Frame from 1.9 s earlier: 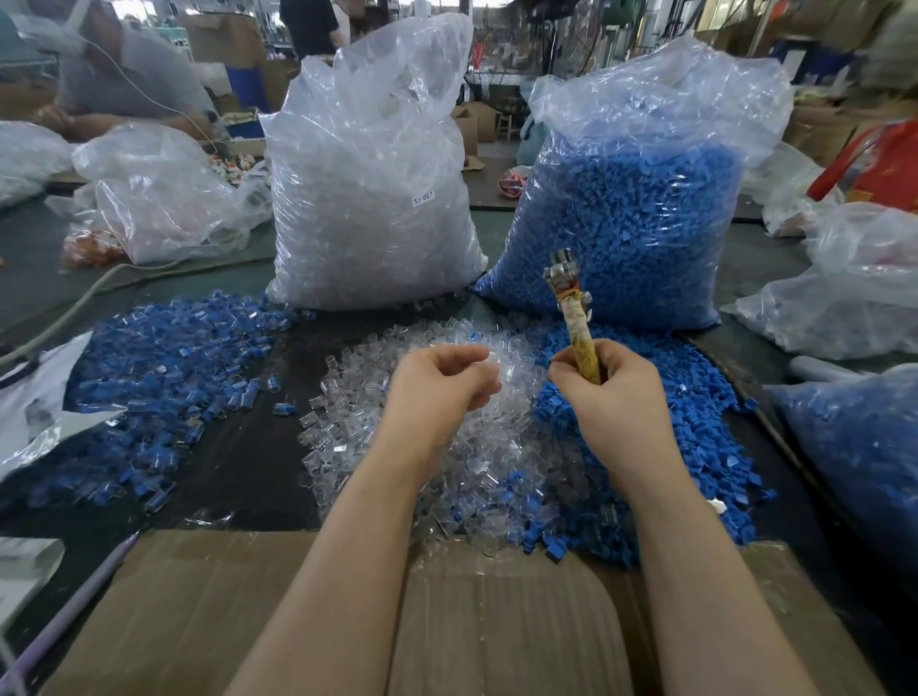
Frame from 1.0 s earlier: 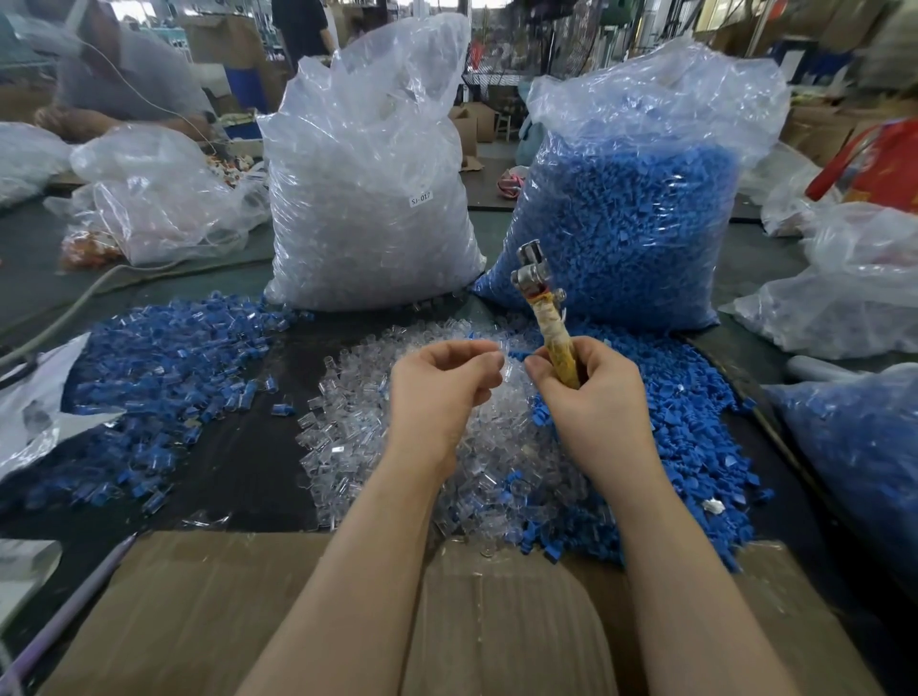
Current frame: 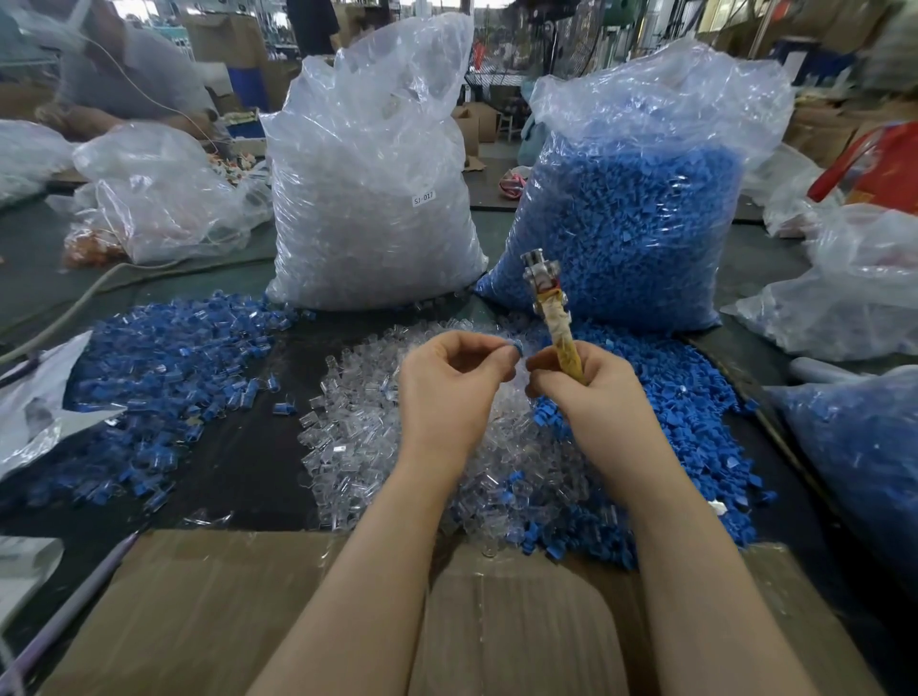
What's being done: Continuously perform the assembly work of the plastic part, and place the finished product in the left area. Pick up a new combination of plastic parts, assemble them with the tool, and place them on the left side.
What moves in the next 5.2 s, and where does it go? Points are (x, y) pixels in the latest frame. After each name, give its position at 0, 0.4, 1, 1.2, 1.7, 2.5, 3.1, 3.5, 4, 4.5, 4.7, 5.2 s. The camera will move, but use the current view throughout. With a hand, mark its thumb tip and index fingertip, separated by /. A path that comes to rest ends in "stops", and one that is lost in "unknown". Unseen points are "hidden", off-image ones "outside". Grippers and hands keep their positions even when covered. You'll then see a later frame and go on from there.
pliers with yellow taped handle: (555, 313) (528, 356) (521, 362) (519, 364) (518, 362) (572, 363) (582, 364) (576, 377) (572, 377) (587, 336) (592, 323) (589, 312)
clear plastic cap: (515, 353) (476, 330) (475, 328) (475, 329) (475, 327) hidden hidden hidden hidden hidden hidden hidden
small blue plastic insert: (518, 346) (476, 323) (473, 319) (473, 320) (473, 318) hidden hidden hidden hidden hidden hidden hidden
left hand: (511, 353)/(508, 349) (473, 331)/(471, 328) (469, 330)/(467, 324) (472, 331)/(467, 327) (471, 329)/(468, 324) (243, 401)/(252, 389) (287, 388)/(285, 366) (384, 382)/(368, 365) (417, 395)/(424, 397) (444, 362)/(439, 358) (465, 370)/(480, 350) (511, 360)/(505, 356)
right hand: (531, 371)/(525, 369) (521, 416)/(526, 403) (523, 421)/(530, 402) (526, 423)/(530, 406) (534, 424)/(533, 415) (576, 391)/(590, 387) (596, 402)/(611, 406) (602, 415)/(620, 411) (600, 412)/(616, 411) (582, 375)/(588, 376) (579, 365)/(573, 361) (555, 350)/(560, 366)

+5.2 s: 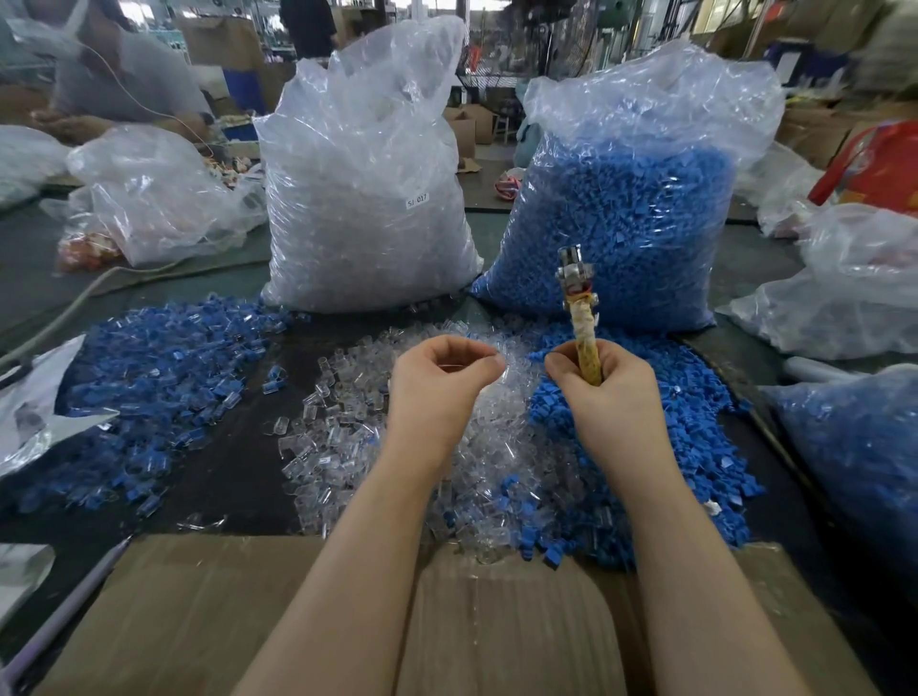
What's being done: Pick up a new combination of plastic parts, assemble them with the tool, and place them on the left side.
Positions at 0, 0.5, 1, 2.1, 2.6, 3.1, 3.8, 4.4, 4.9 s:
pliers with yellow taped handle: (581, 313) (556, 312) (547, 313) (522, 362) (516, 360) (509, 359) (567, 365) (578, 376) (573, 375)
clear plastic cap: (501, 359) (508, 350) (515, 347) (472, 327) (473, 325) (470, 325) hidden hidden hidden
small blue plastic insert: hidden (520, 347) (521, 345) (469, 318) (470, 318) (467, 318) hidden hidden hidden
left hand: (504, 362)/(498, 357) (509, 359)/(506, 356) (520, 359)/(515, 352) (463, 329)/(463, 325) (468, 329)/(468, 326) (464, 328)/(464, 325) (234, 397)/(224, 383) (284, 425)/(280, 431) (322, 399)/(332, 391)
right hand: (548, 351)/(553, 368) (527, 347)/(540, 366) (525, 348)/(539, 364) (513, 417)/(518, 403) (518, 418)/(521, 404) (522, 418)/(519, 409) (582, 405)/(594, 409) (596, 418)/(621, 410) (595, 408)/(611, 405)

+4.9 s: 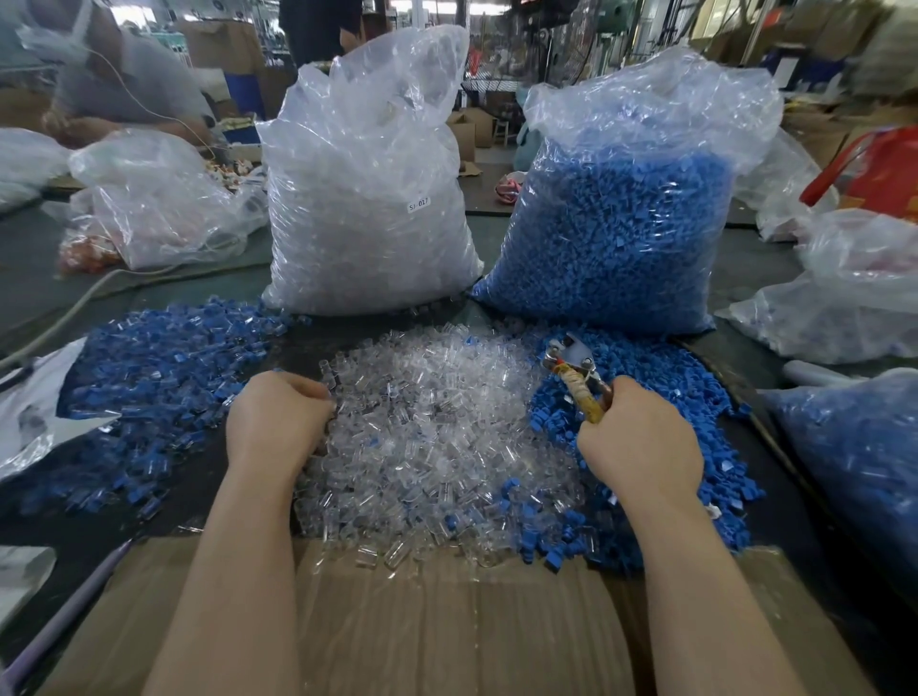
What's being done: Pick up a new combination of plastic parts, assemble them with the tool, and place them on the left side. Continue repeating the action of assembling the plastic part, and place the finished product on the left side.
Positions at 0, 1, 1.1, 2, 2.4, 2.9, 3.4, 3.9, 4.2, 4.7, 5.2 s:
pliers with yellow taped handle: (574, 379) (577, 320) (570, 319) (561, 316) (554, 317) (525, 365) (523, 368) (518, 368) (523, 364) (581, 376) (577, 383)
clear plastic cap: hidden (506, 365) (509, 363) (521, 346) (510, 348) (471, 330) (478, 332) (472, 332) (430, 332) (262, 385) hidden
small blue plastic insert: hidden hidden (527, 354) (530, 342) (506, 338) (469, 322) (477, 325) (470, 323) (427, 325) (258, 379) hidden
left hand: (324, 402)/(334, 394) (505, 372)/(498, 362) (508, 369)/(501, 360) (525, 357)/(525, 341) (504, 347)/(503, 341) (467, 331)/(465, 328) (475, 336)/(473, 329) (467, 337)/(465, 330) (423, 336)/(419, 329) (264, 382)/(242, 374) (314, 407)/(315, 395)
right hand: (595, 412)/(611, 409) (543, 355)/(558, 371) (536, 354)/(546, 368) (533, 350)/(538, 359) (523, 365)/(519, 358) (518, 417)/(529, 404) (526, 418)/(530, 404) (536, 417)/(531, 414) (533, 412)/(539, 408) (598, 411)/(610, 416) (595, 422)/(613, 413)

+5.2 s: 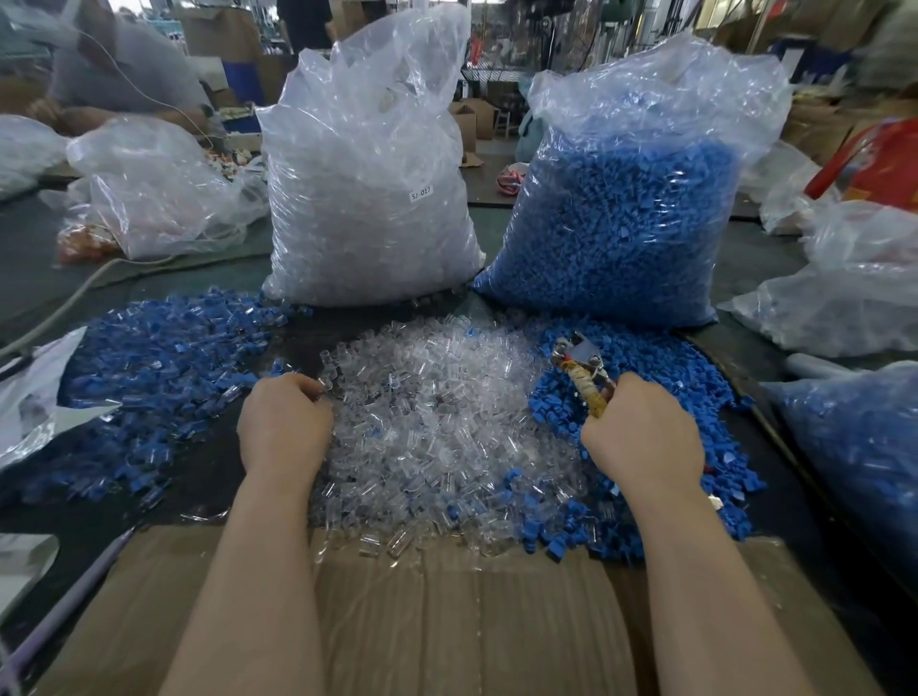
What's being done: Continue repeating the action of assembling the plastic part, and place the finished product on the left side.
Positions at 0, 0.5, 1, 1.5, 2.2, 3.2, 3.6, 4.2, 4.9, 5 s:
pliers with yellow taped handle: (581, 375) (582, 365) (595, 305) (539, 325) (565, 312) (551, 313) (544, 352) (530, 357) (532, 360) (547, 359)
clear plastic cap: hidden (442, 333) (528, 357) (520, 358) (514, 345) (516, 339) (484, 328) (491, 328) (453, 323) (387, 328)
small blue plastic insert: hidden hidden hidden (527, 353) (526, 342) (519, 334) (484, 321) (490, 321) (450, 316) (384, 321)
left hand: (317, 398)/(318, 385) (430, 346)/(439, 331) (529, 378)/(528, 351) (535, 379)/(529, 353) (516, 356)/(509, 347) (520, 345)/(515, 337) (478, 332)/(479, 321) (486, 331)/(484, 322) (447, 331)/(443, 322) (378, 335)/(371, 325)
right hand: (599, 413)/(617, 405) (599, 403)/(618, 402) (551, 341)/(561, 352) (528, 362)/(527, 363) (528, 347)/(545, 359) (530, 356)/(526, 356) (529, 391)/(535, 388) (528, 403)/(529, 398) (540, 400)/(551, 399) (556, 395)/(567, 396)

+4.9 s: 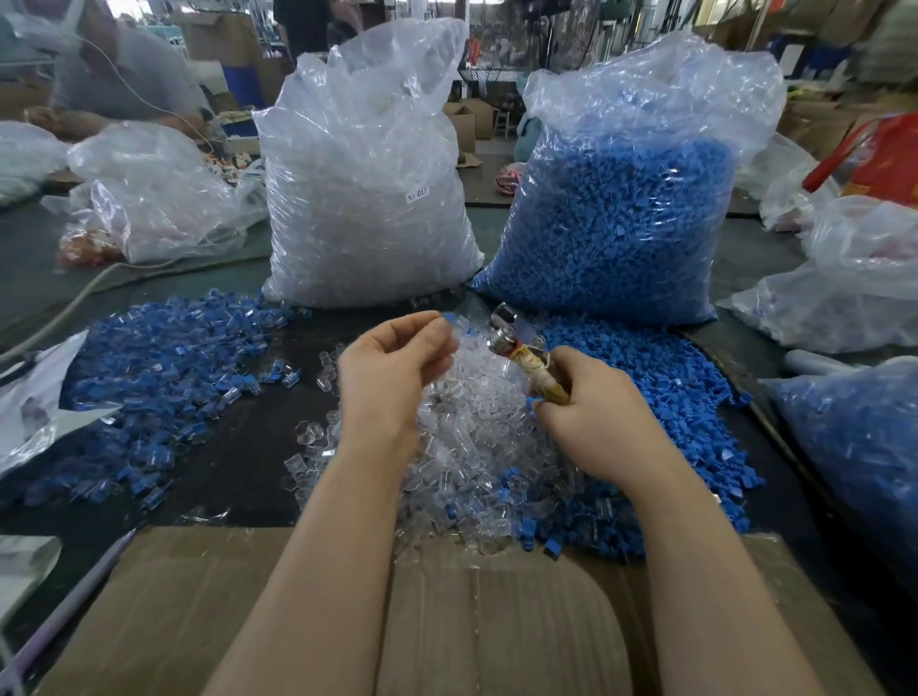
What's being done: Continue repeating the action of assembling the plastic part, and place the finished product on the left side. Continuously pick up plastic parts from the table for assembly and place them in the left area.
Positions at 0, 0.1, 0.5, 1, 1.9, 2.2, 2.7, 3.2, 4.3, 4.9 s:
pliers with yellow taped handle: (528, 359) (543, 358) (579, 369) (575, 376) (572, 379) (573, 379) (577, 332) (570, 319) (556, 324) (555, 325)
clear plastic cap: (449, 323) (384, 329) (266, 383) hidden hidden hidden hidden hidden hidden hidden
small blue plastic insert: (446, 316) (381, 322) (263, 378) hidden hidden hidden hidden hidden hidden hidden
clear plastic cap: hidden hidden hidden hidden hidden hidden (489, 355) (515, 351) (522, 349) (527, 354)
left hand: (443, 331)/(439, 322) (375, 335)/(368, 326) (262, 386)/(243, 368) (353, 390)/(358, 368) (391, 392)/(394, 385) (416, 367)/(418, 365) (495, 364)/(482, 353) (520, 368)/(511, 350) (525, 359)/(523, 341) (525, 362)/(528, 345)
right hand: (537, 399)/(548, 398) (553, 394)/(563, 395) (597, 402)/(607, 400) (592, 411)/(609, 403) (591, 410)/(606, 407) (590, 413)/(606, 408) (568, 362)/(573, 349) (547, 349)/(543, 350) (537, 350)/(554, 359) (539, 362)/(538, 360)

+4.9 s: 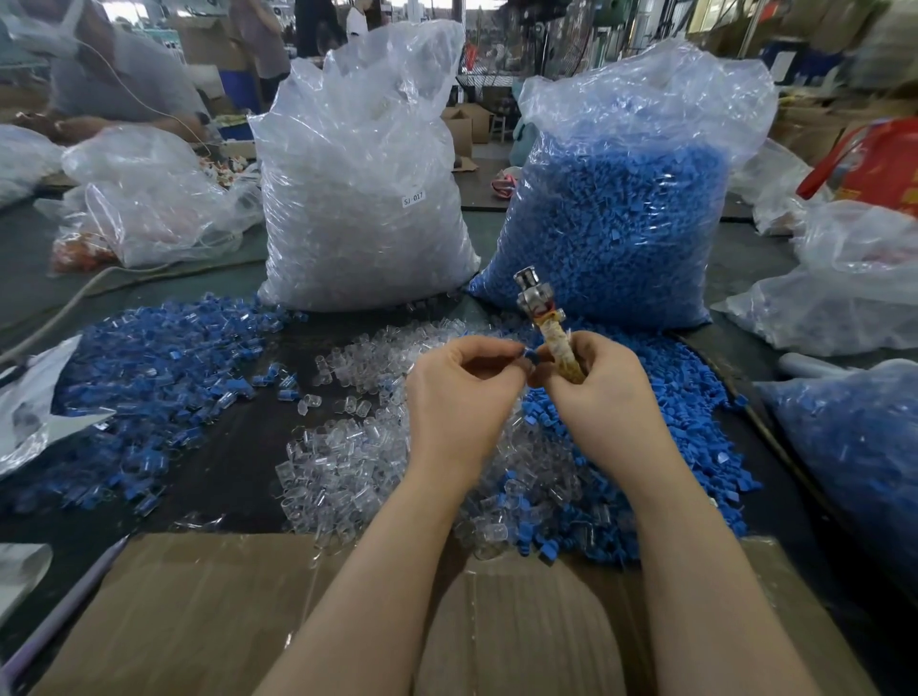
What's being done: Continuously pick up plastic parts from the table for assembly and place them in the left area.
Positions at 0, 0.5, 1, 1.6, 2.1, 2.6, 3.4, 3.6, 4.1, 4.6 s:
pliers with yellow taped handle: (551, 329) (550, 352) (536, 365) (535, 366) (544, 355) (583, 371) (576, 382) (584, 358) (576, 321) (553, 326)
clear plastic cap: (524, 357) (497, 340) (494, 336) (495, 336) (414, 331) hidden hidden hidden hidden hidden
small blue plastic insert: (529, 353) (496, 332) (491, 327) (493, 329) (412, 324) hidden hidden hidden hidden hidden
clear plastic cap: hidden hidden hidden hidden hidden hidden (388, 343) (454, 341) (502, 352) (514, 358)
left hand: (522, 365)/(524, 348) (494, 346)/(490, 336) (489, 342)/(488, 334) (491, 342)/(492, 334) (406, 333)/(401, 325) (260, 387)/(248, 372) (400, 351)/(381, 339) (464, 358)/(447, 339) (512, 371)/(501, 344) (515, 366)/(515, 354)
right hand: (535, 365)/(534, 363) (535, 388)/(541, 386) (528, 403)/(527, 398) (544, 408)/(531, 409) (549, 388)/(551, 391) (591, 392)/(604, 398) (593, 407)/(606, 404) (592, 382)/(603, 384) (543, 353)/(544, 357) (528, 363)/(542, 353)

